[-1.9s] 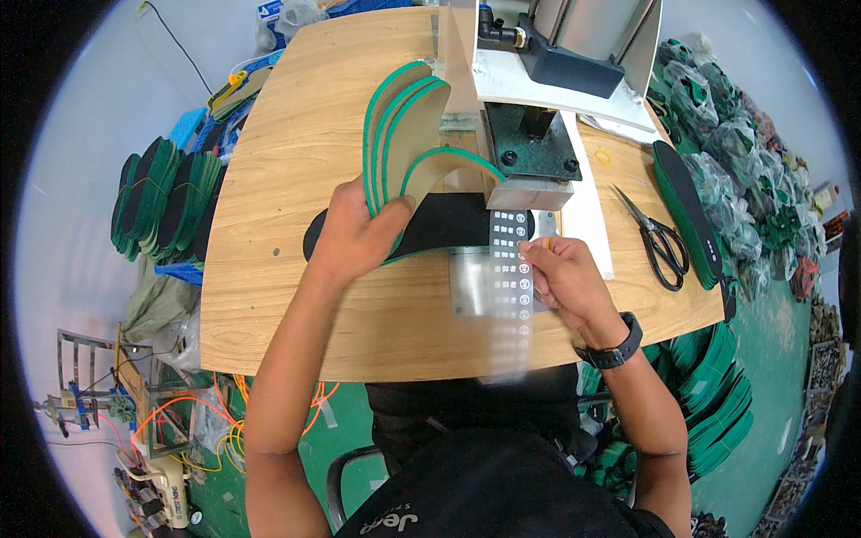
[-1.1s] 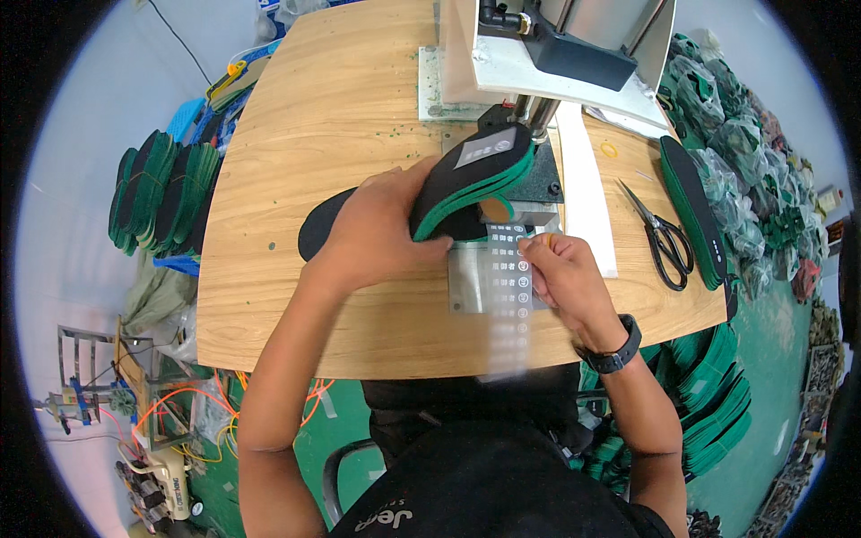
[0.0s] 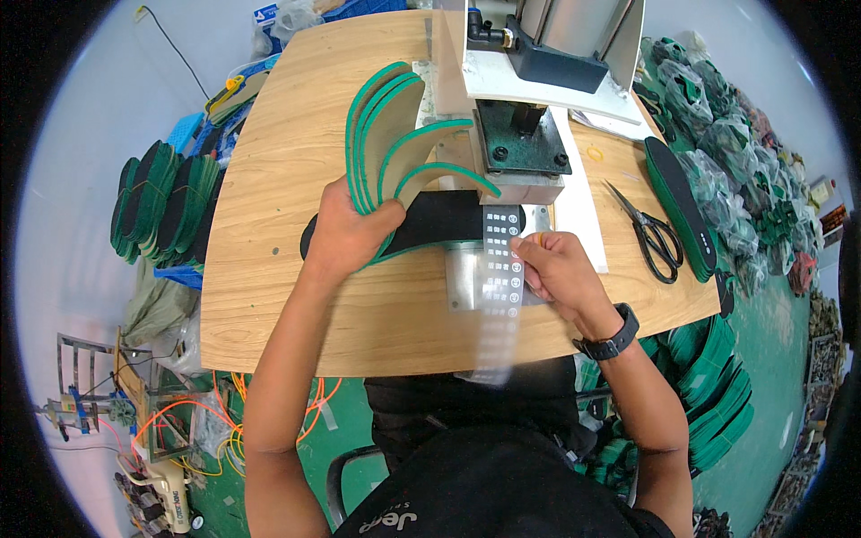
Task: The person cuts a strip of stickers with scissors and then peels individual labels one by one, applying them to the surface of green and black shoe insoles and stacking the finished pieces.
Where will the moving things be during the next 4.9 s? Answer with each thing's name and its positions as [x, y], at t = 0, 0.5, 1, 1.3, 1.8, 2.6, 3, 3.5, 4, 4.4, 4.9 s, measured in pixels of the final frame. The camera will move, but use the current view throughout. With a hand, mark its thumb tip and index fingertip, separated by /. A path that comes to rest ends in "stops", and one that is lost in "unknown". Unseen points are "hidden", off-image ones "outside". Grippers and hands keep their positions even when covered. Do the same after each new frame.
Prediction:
stack of green and black insoles: [393, 199] [408, 207] [411, 216] [390, 198] [392, 201] [401, 208] [421, 213] [391, 202] [387, 204] [397, 208] [414, 213]
clear sticker strip: [500, 293] [500, 298] [521, 299] [499, 290] [503, 292] [497, 297] [497, 301] [494, 291] [498, 287] [498, 297] [527, 290]
left hand: [392, 204]/[392, 198] [421, 227]/[421, 173] [428, 236]/[424, 168] [389, 203]/[391, 184] [394, 207]/[389, 192] [406, 218]/[407, 187] [429, 239]/[429, 166] [394, 207]/[391, 187] [389, 206]/[384, 190] [404, 218]/[399, 181] [423, 241]/[413, 168]
right hand: [513, 240]/[517, 263] [510, 236]/[520, 266] [539, 252]/[540, 272] [521, 240]/[523, 262] [528, 242]/[531, 268] [509, 240]/[520, 270] [513, 247]/[521, 274] [510, 242]/[517, 269] [509, 244]/[518, 270] [506, 243]/[516, 274] [543, 251]/[543, 269]

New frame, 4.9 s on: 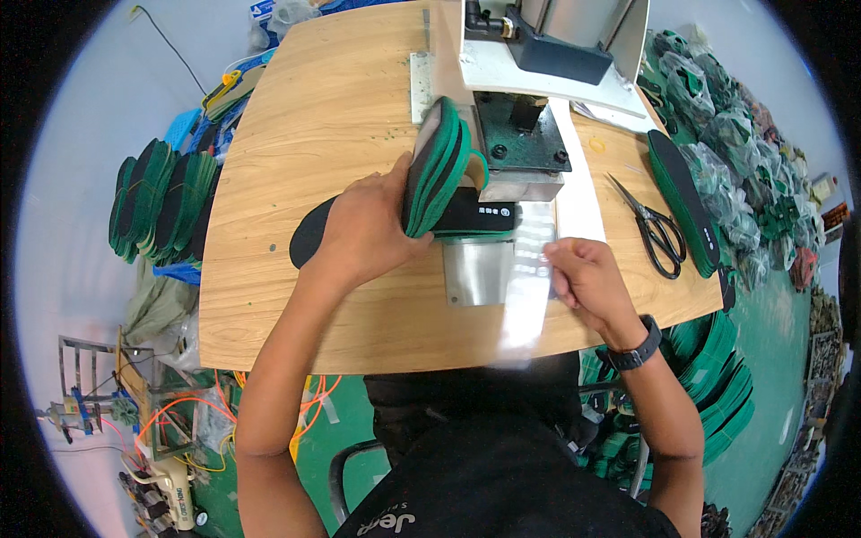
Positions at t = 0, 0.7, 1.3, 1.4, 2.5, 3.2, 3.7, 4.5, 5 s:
stack of green and black insoles: [410, 208] [383, 197] [382, 204] [383, 204] [388, 203] [381, 201] [405, 203] [376, 252] [318, 217]
clear sticker strip: [527, 285] [495, 284] [496, 289] [495, 291] [499, 282] [495, 292] [494, 289] [539, 267] [539, 267]
left hand: [420, 237]/[409, 162] [383, 202]/[379, 179] [383, 209]/[377, 186] [381, 208]/[374, 186] [386, 206]/[360, 129] [379, 206]/[370, 167] [412, 241]/[394, 159] [342, 263]/[341, 207] [299, 261]/[274, 203]
right hand: [544, 246]/[544, 264] [507, 243]/[512, 264] [505, 243]/[512, 266] [505, 243]/[511, 266] [506, 242]/[517, 266] [497, 250]/[515, 271] [505, 251]/[517, 276] [595, 76]/[592, 97] [679, 195]/[683, 203]

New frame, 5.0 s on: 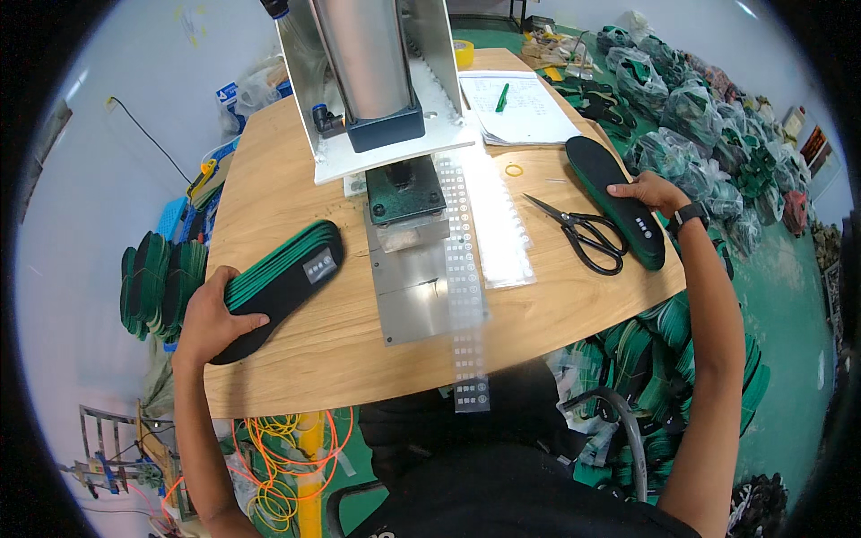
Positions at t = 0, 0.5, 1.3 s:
stack of green and black insoles: [277, 289] [268, 306] [259, 350]
stack of green and black insoles: [615, 199] [637, 180] [249, 313]
left hand: [267, 325]/[243, 282] [243, 360]/[225, 322] [248, 442]/[178, 359]
right hand: [609, 189]/[623, 195] [644, 186]/[639, 174] [308, 372]/[276, 283]

